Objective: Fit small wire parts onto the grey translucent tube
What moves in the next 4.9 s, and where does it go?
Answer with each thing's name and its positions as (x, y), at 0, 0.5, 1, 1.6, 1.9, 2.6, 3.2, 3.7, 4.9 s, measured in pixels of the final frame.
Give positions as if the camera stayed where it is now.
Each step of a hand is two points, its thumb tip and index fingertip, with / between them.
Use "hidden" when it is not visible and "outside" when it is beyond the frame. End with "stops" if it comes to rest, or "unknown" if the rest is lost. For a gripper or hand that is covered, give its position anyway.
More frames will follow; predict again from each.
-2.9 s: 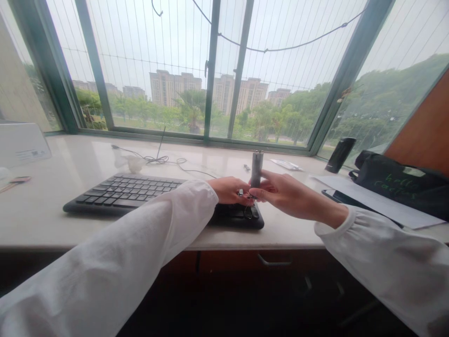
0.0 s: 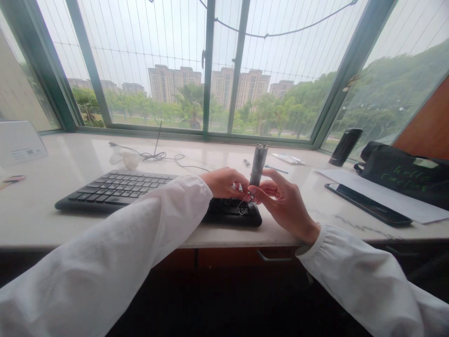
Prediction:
grey translucent tube tool with wire loops: (257, 168) (260, 168) (261, 170) (264, 167) (265, 167) (264, 169) (263, 166) (266, 165) (280, 174)
right hand: (249, 189)/(254, 179) (254, 187)/(256, 179) (254, 190)/(258, 181) (254, 189)/(254, 186) (255, 188)/(254, 185) (254, 192)/(250, 182) (254, 190)/(251, 180) (256, 184)/(251, 179) (256, 187)/(259, 187)

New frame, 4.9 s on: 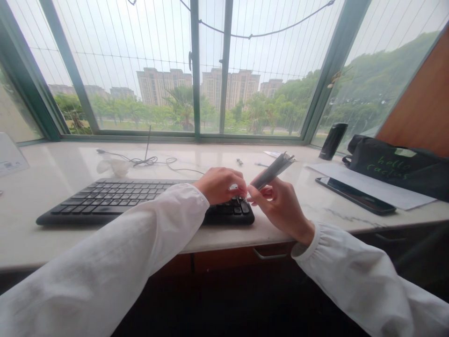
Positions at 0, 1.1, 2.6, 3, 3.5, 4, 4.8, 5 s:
grey translucent tube tool with wire loops: (270, 173) (282, 163) (267, 168) (268, 170) (268, 173) (274, 175) stops
left hand: (241, 192)/(243, 196) (253, 213)/(239, 203) (240, 185)/(231, 193) (246, 195)/(248, 199) (248, 195)/(250, 199) (247, 193)/(248, 198) stops
right hand: (247, 188)/(251, 187) (258, 174)/(262, 176) (248, 184)/(252, 187) (249, 186)/(251, 189) (250, 190)/(249, 193) stops

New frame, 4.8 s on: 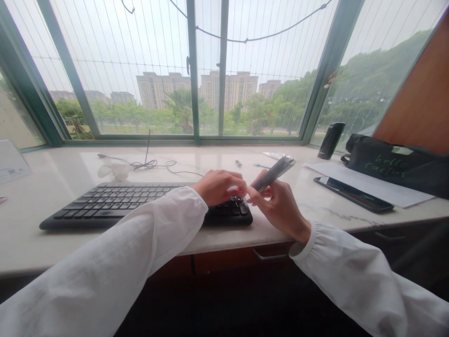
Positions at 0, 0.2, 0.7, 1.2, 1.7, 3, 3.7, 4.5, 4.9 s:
grey translucent tube tool with wire loops: (272, 175) (271, 175) (270, 174) (262, 170) (257, 168) (255, 172) (264, 165) (267, 171) (267, 173)
left hand: (241, 192)/(242, 196) (242, 194)/(243, 197) (240, 196)/(243, 200) (238, 198)/(239, 201) (237, 200)/(237, 201) (235, 202)/(236, 204) (243, 224)/(247, 196) (241, 202)/(237, 202) (245, 187)/(235, 201)
right hand: (246, 188)/(249, 192) (247, 189)/(250, 194) (245, 191)/(248, 194) (244, 186)/(246, 187) (244, 187)/(245, 183) (246, 194)/(244, 194) (251, 184)/(253, 182) (246, 191)/(250, 189) (246, 193)/(248, 195)

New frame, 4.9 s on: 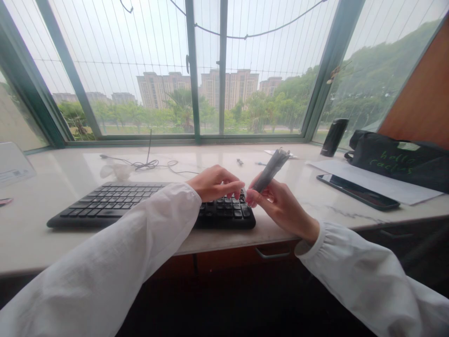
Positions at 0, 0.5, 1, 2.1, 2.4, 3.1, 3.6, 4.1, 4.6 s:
grey translucent tube tool with wire loops: (269, 171) (268, 173) (270, 172) (264, 170) (264, 170) (263, 178) (268, 179) (259, 175) (256, 173)
left hand: (247, 186)/(237, 199) (246, 196)/(247, 201) (247, 196)/(248, 200) (238, 201)/(240, 203) (239, 203)/(240, 203) (241, 204)/(239, 202) (242, 205)/(242, 204) (242, 208)/(239, 205) (246, 220)/(238, 205)
right hand: (248, 191)/(250, 194) (247, 192)/(249, 195) (247, 191)/(248, 191) (247, 192)/(245, 190) (248, 192)/(245, 191) (248, 199)/(244, 197) (252, 200)/(246, 194) (248, 196)/(248, 194) (247, 195)/(247, 193)

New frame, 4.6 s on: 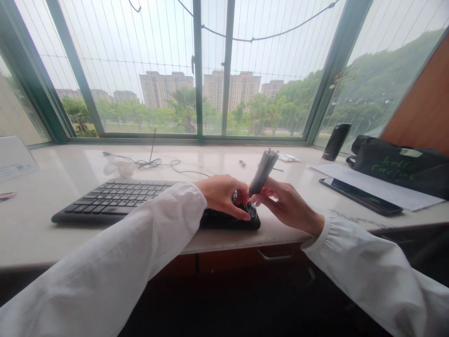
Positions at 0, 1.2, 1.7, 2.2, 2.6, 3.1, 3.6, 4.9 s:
grey translucent tube tool with wire loops: (262, 174) (264, 174) (264, 174) (262, 171) (269, 162) (274, 161) (270, 166) (277, 177)
left hand: (251, 221)/(242, 206) (254, 232)/(251, 198) unknown
right hand: (252, 196)/(252, 194) (249, 199)/(249, 198) (251, 198)/(251, 198) (250, 194)/(250, 196) (255, 181)/(256, 187) (256, 181)/(255, 184) (250, 190)/(255, 189) (257, 200)/(254, 200)

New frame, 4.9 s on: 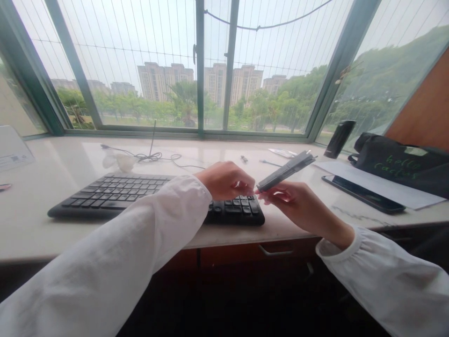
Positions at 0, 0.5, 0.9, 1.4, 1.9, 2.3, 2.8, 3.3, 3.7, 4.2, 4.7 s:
grey translucent tube tool with wire loops: (283, 173) (291, 178) (275, 167) (280, 171) (295, 182) (289, 180) (280, 170) (270, 168) (276, 171) (259, 168) (252, 178)
left hand: (251, 192)/(246, 196) (251, 196)/(249, 199) (248, 195)/(246, 199) (251, 194)/(244, 199) (251, 198)/(247, 202) (250, 200)/(245, 204) (249, 199)/(244, 203) (252, 200)/(245, 204) (255, 209)/(246, 211) (253, 220)/(250, 193) (252, 235)/(253, 196)
right hand: (262, 196)/(258, 196) (264, 198)/(262, 203) (263, 196)/(256, 201) (255, 193)/(253, 194) (260, 202)/(261, 202) (258, 201)/(255, 201) (253, 197)/(249, 198) (250, 199)/(249, 203) (253, 202)/(255, 203) (250, 194)/(253, 200) (250, 194)/(253, 203)

